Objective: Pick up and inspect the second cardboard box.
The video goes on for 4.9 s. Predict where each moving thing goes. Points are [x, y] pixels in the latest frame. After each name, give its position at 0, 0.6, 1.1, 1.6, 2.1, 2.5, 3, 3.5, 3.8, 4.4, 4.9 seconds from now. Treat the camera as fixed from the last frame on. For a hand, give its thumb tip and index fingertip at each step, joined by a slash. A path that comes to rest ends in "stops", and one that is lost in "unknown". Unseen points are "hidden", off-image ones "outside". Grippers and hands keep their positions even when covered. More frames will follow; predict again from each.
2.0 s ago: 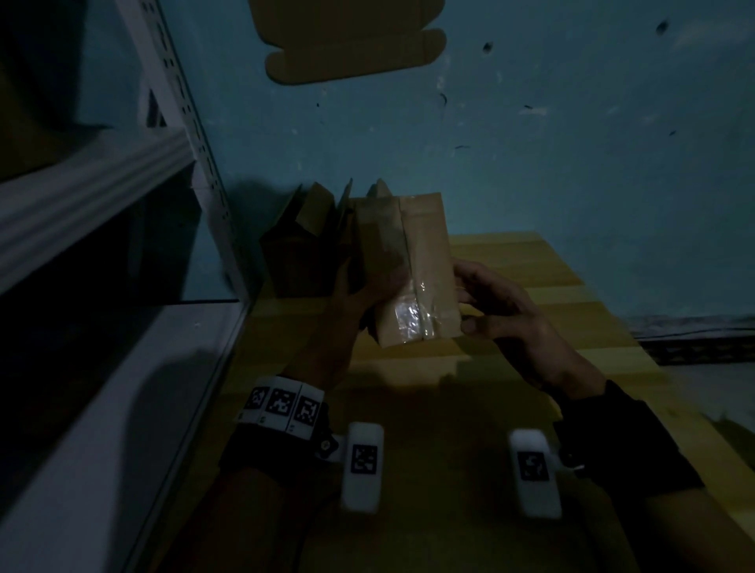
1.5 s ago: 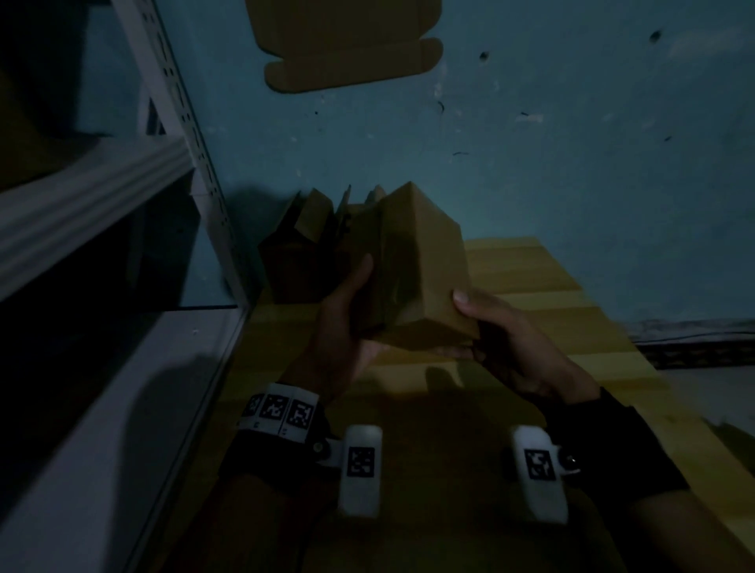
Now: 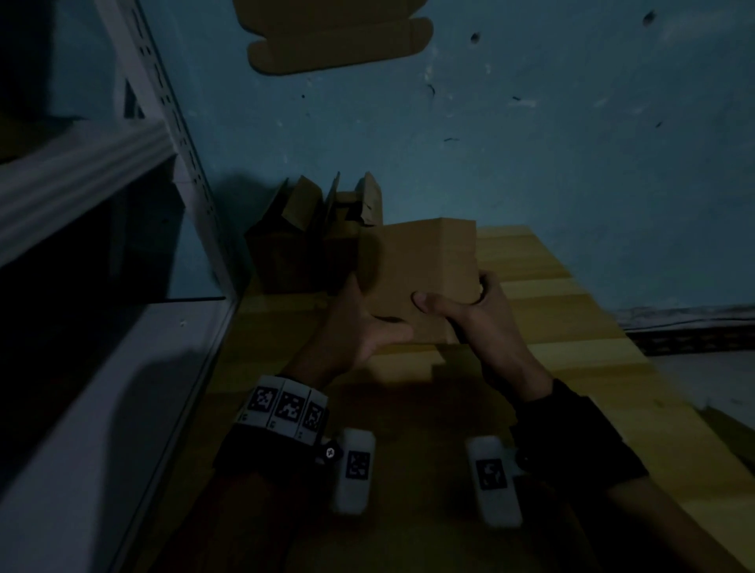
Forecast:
left hand: [415, 328]/[375, 270] [410, 339]/[376, 281] [422, 331]/[383, 272] [418, 332]/[378, 270] [401, 332]/[373, 270] [427, 330]/[383, 271] [398, 324]/[379, 274] [404, 329]/[381, 278] [404, 334]/[374, 280] stops
right hand: [415, 296]/[457, 268] [412, 305]/[450, 282] [414, 295]/[453, 281] [414, 300]/[452, 280] [406, 302]/[441, 279] [411, 298]/[442, 276] [412, 299]/[449, 278] [411, 301]/[449, 281] [409, 304]/[446, 283] stops

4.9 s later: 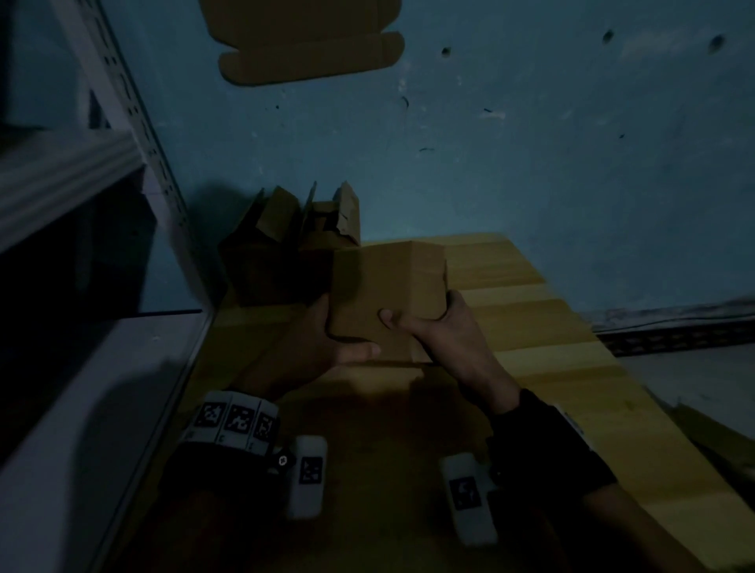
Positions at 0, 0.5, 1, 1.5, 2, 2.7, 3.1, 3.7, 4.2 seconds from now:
taped brown cardboard box: [388, 301] [393, 296] [391, 298] [416, 275] [416, 282] [410, 291] [408, 286] [421, 278] [422, 277]
left hand: [381, 349]/[356, 291] [378, 345]/[349, 282] [380, 349]/[343, 281] [383, 325]/[364, 294] [376, 318]/[372, 312] [374, 323]/[370, 331] [368, 323]/[366, 326] [345, 300]/[343, 300] [337, 289]/[325, 298]
right hand: [384, 312]/[419, 291] [384, 309]/[424, 286] [383, 310]/[422, 284] [399, 281]/[440, 271] [396, 289]/[450, 275] [388, 297]/[446, 286] [388, 292]/[445, 283] [404, 276]/[446, 270] [417, 277]/[437, 269]

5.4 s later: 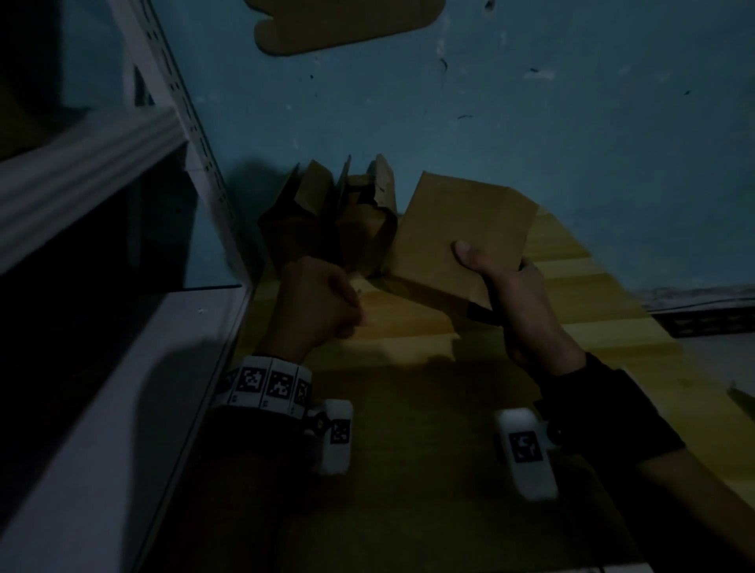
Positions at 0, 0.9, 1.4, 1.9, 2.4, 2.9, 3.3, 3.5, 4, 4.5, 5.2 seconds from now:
taped brown cardboard box: [458, 246] [456, 229] [461, 227] [468, 230] [455, 257] [455, 260] [455, 263] [454, 253] [456, 263] [442, 257] [443, 262]
left hand: [371, 317]/[356, 309] [356, 282]/[366, 252] [361, 288]/[356, 261] [399, 248]/[384, 228] [415, 296]/[406, 286] [415, 297]/[402, 291] [413, 304]/[402, 299] [411, 301]/[401, 294] [409, 297]/[404, 289] [392, 289]/[392, 286] [398, 303]/[410, 296]
right hand: [462, 243]/[472, 236] [477, 257]/[457, 235] [479, 254]/[462, 232] [473, 248]/[465, 234] [456, 254]/[464, 252] [450, 257]/[469, 257] [451, 262]/[469, 259] [449, 257]/[465, 251] [450, 260]/[464, 259] [434, 262]/[459, 249] [447, 259]/[460, 267]

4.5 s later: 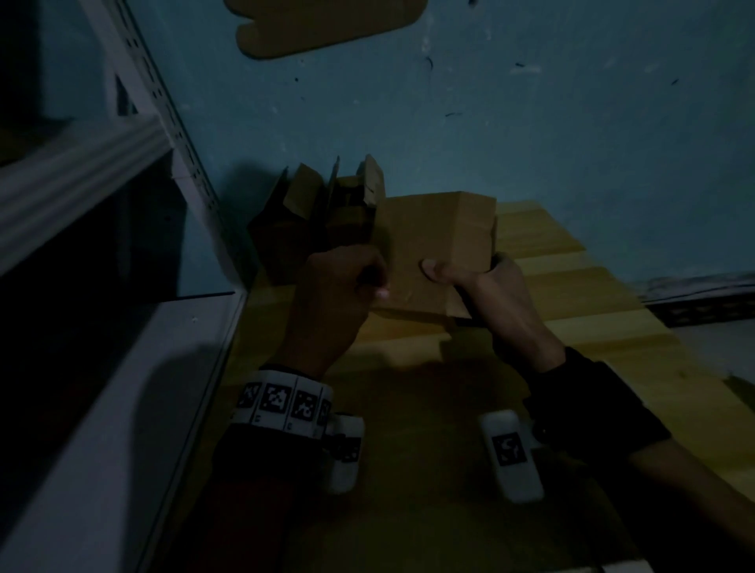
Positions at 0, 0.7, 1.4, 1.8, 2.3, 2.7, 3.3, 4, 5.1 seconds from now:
taped brown cardboard box: [433, 256] [434, 262] [449, 241] [462, 223] [461, 226] [466, 222] [468, 225] [478, 220] [483, 204]
left hand: [384, 291]/[382, 288] [390, 305]/[401, 298] [410, 287]/[403, 282] [397, 266]/[394, 263] [408, 270]/[383, 259] [401, 264]/[382, 264] [405, 256]/[391, 257] [390, 255]/[380, 260] [370, 281]/[343, 258]
right hand: [424, 262]/[450, 248] [438, 258]/[451, 265] [450, 242]/[476, 239] [463, 237]/[480, 224] [457, 247]/[483, 222] [464, 242]/[480, 221] [480, 245]/[469, 226] [490, 241]/[483, 221] [505, 236]/[491, 211]

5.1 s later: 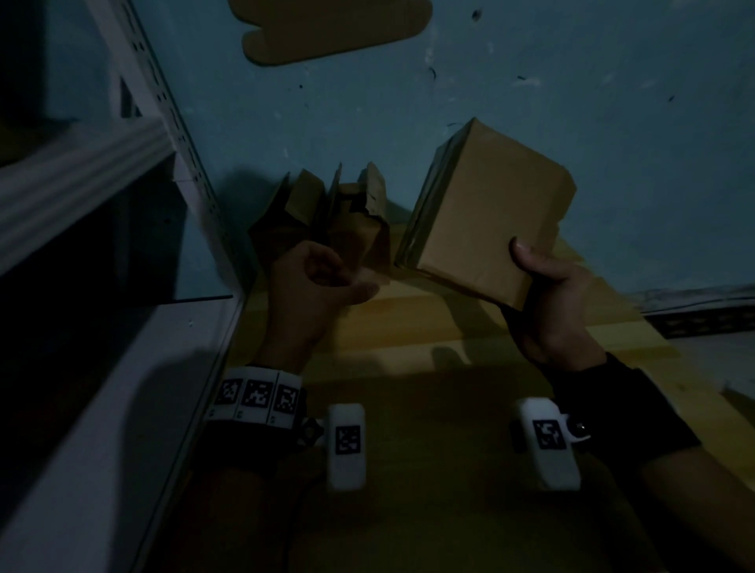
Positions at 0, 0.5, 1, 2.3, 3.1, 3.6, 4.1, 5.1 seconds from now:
taped brown cardboard box: [486, 214] [484, 217] [474, 223] [468, 224] [443, 248] [445, 252] [454, 240] [453, 239]
left hand: [372, 288]/[345, 264] [352, 312]/[327, 305] [325, 318]/[318, 306] [338, 300]/[342, 291] [435, 303]/[394, 249] [428, 310]/[410, 278] [417, 280]/[409, 249] [413, 270]/[404, 247]
right hand: [508, 246]/[494, 221] [506, 246]/[487, 223] [491, 247]/[478, 224] [485, 253]/[473, 230] [442, 266]/[473, 239] [446, 271]/[474, 241] [451, 262]/[460, 241] [450, 259]/[456, 238]

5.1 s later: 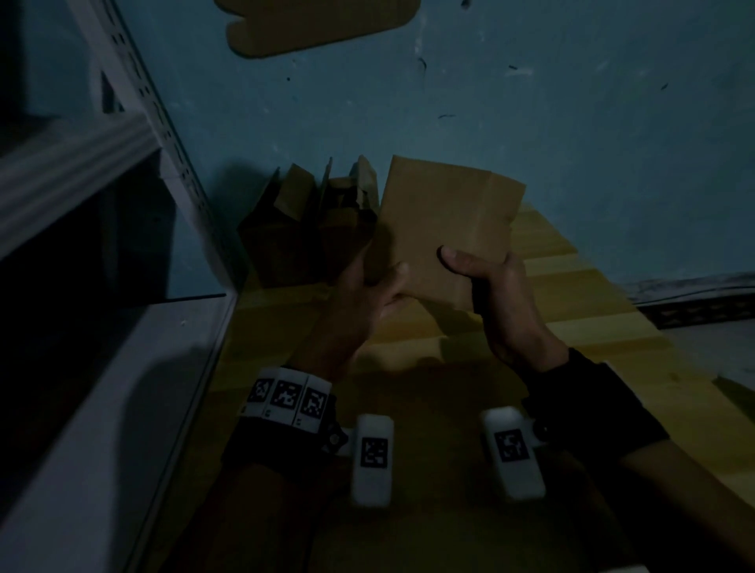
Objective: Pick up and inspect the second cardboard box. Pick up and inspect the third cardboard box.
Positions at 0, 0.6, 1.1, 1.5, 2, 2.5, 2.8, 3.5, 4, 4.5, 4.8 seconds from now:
taped brown cardboard box: [444, 233] [405, 241] [403, 238] [404, 240] [408, 237] [409, 240] [412, 240] [418, 237] [416, 244] stops
left hand: [404, 265]/[395, 242] [393, 267]/[356, 264] [415, 270]/[370, 245] [415, 276]/[373, 245] [409, 277]/[380, 252] [415, 279]/[382, 250] [418, 283]/[388, 251] [421, 274]/[391, 244] [424, 281]/[385, 244] [413, 279]/[382, 250] [417, 278]/[381, 247]
right hand: [441, 253]/[447, 232] [404, 301]/[446, 243] [405, 303]/[447, 221] [421, 305]/[446, 222] [424, 307]/[462, 212] [423, 302]/[458, 221] [425, 300]/[460, 221] [437, 297]/[456, 223] [435, 305]/[449, 234] [451, 288]/[455, 229] [424, 307]/[445, 235]

